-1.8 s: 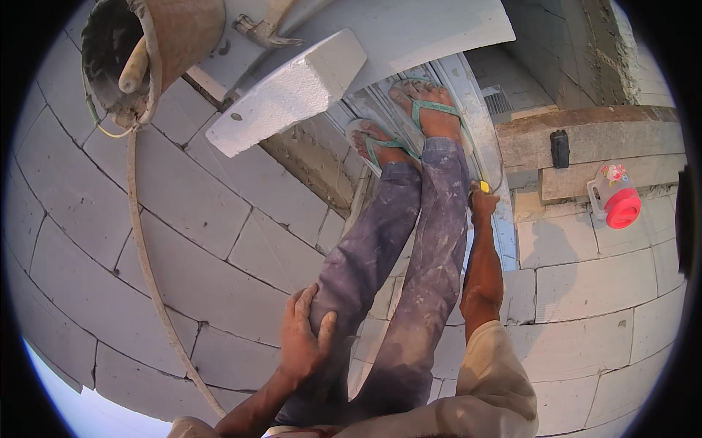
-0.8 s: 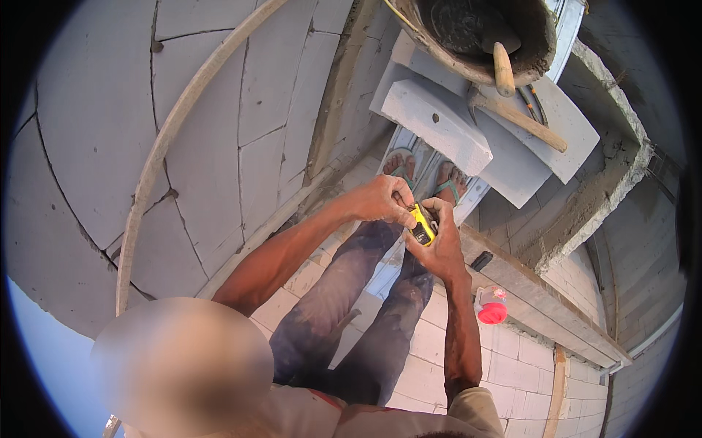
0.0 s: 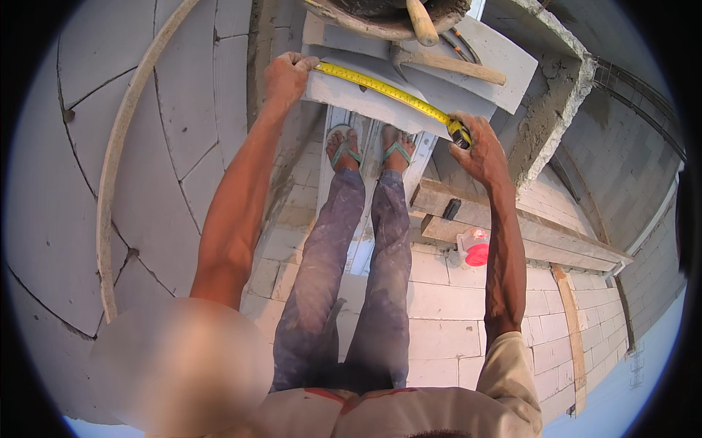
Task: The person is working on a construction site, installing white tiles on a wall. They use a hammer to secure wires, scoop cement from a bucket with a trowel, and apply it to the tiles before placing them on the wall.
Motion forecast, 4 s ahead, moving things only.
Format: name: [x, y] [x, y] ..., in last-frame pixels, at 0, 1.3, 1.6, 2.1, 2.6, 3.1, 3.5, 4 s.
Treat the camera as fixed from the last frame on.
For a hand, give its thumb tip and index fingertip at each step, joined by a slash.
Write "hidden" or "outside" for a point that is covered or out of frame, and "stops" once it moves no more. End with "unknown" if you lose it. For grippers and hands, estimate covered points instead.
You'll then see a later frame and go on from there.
yellow and black tape measure: [460, 134] [351, 368] outside [157, 415] [168, 367] [169, 368] [171, 378] [173, 376]
left hand: [316, 60]/[306, 61] [216, 352]/[222, 334] [219, 383]/[221, 371] [206, 395]/[207, 379] [189, 355]/[188, 349] [189, 348]/[188, 342] stops
right hand: [456, 147]/[456, 116] [381, 363]/[299, 356] outside [167, 415]/[143, 404] [176, 372]/[158, 370] [180, 365]/[154, 362] [181, 387]/[157, 379] [186, 398]/[166, 378]

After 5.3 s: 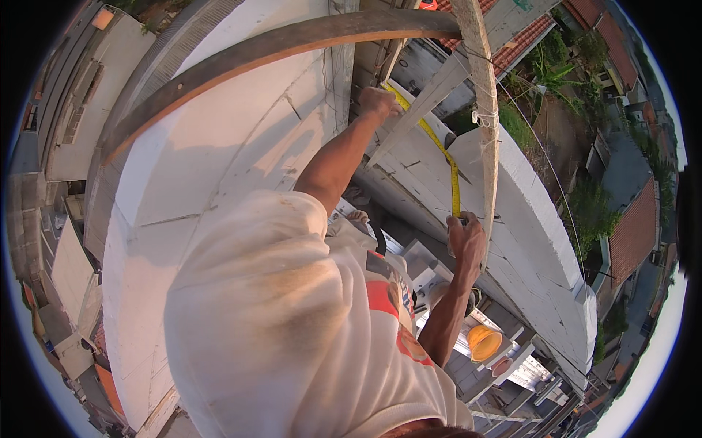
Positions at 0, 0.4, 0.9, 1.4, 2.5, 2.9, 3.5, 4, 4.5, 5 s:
yellow and black tape measure: [456, 222] [446, 237] [395, 296] [369, 319] [399, 323] [408, 324] stops
mortar bucket with yellow handle: [472, 301] [472, 301] [472, 301] [472, 301] [460, 317] [456, 321] [453, 317] [458, 306] [458, 306] [464, 307]
wooden-handled trowel: hidden hidden [442, 312] [442, 312] [444, 316] [434, 313] [439, 305] [437, 305] [411, 294] [409, 281]
left hand: [392, 94]/[392, 97] [396, 84]/[397, 87] [342, 169]/[338, 168] [366, 216]/[367, 215] [455, 300]/[457, 296] [446, 304]/[451, 303] [450, 300]/[454, 299] [460, 279]/[459, 273] [404, 238]/[405, 232] [461, 299]/[478, 297]
right hand: [453, 219]/[463, 215] [437, 240]/[449, 229] [386, 298]/[402, 292] [379, 315]/[377, 317] [432, 314]/[430, 316] [419, 313]/[420, 313] [422, 303]/[420, 304] [415, 309]/[411, 311] [386, 296]/[387, 299] [395, 276]/[387, 276]

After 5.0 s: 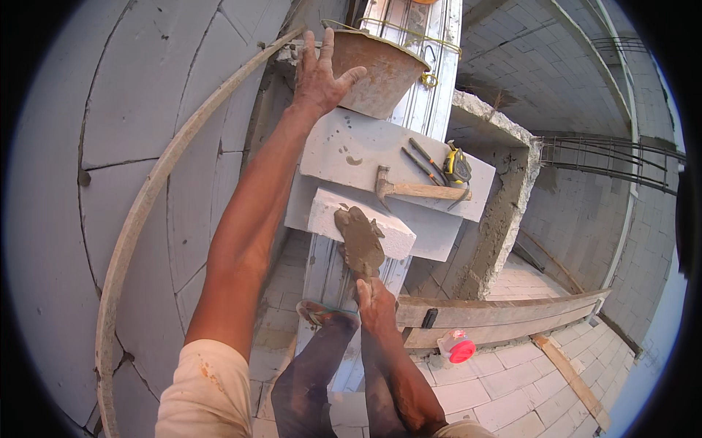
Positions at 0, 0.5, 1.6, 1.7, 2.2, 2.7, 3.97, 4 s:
mortar bucket with yellow handle: [371, 72] [388, 82] [401, 98] [404, 84] [392, 66] [425, 93] [389, 116] [389, 116]
wooden-handled trowel: [362, 250] [378, 261] [403, 301] [416, 304] [485, 180] [433, 102] [429, 221] [427, 232]
left hand: [357, 78]/[330, 37] [376, 37]/[380, 17] [385, 95]/[390, 84] [383, 84]/[381, 67] [375, 80]/[356, 75] [393, 128]/[381, 104] [333, 107]/[327, 96] [328, 114]/[324, 101]
right hand: [362, 284]/[368, 292] [378, 295]/[383, 298] [404, 329]/[401, 335] [415, 332]/[408, 336] [471, 233]/[475, 218] [433, 127]/[439, 124] [450, 271]/[449, 259] [448, 277]/[447, 263]

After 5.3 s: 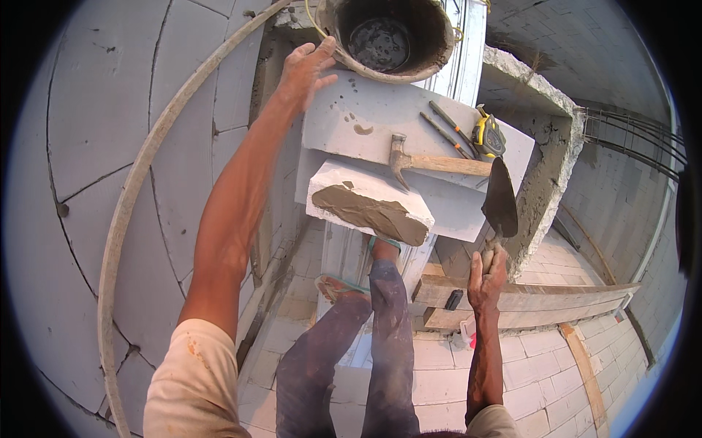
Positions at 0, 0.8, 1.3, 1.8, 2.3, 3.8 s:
mortar bucket with yellow handle: [384, 37] [429, 39] [431, 40] [441, 48] [415, 40] [375, 56]
wooden-handled trowel: [499, 208] [423, 42] [429, 60] [413, 70] [422, 41] [446, 275]
small cut white block: [370, 204] [370, 204] [370, 204] [370, 204] [370, 204] [330, 299]
left hand: [329, 50]/[318, 50] [388, 45]/[382, 26] [391, 59]/[388, 44] [395, 72]/[380, 62] [363, 39]/[357, 24] [287, 357]/[255, 291]
right hand: [478, 256]/[488, 242] [433, 61]/[432, 58] [445, 79]/[446, 75] [425, 99]/[427, 96] [428, 82]/[434, 88] [443, 320]/[449, 310]

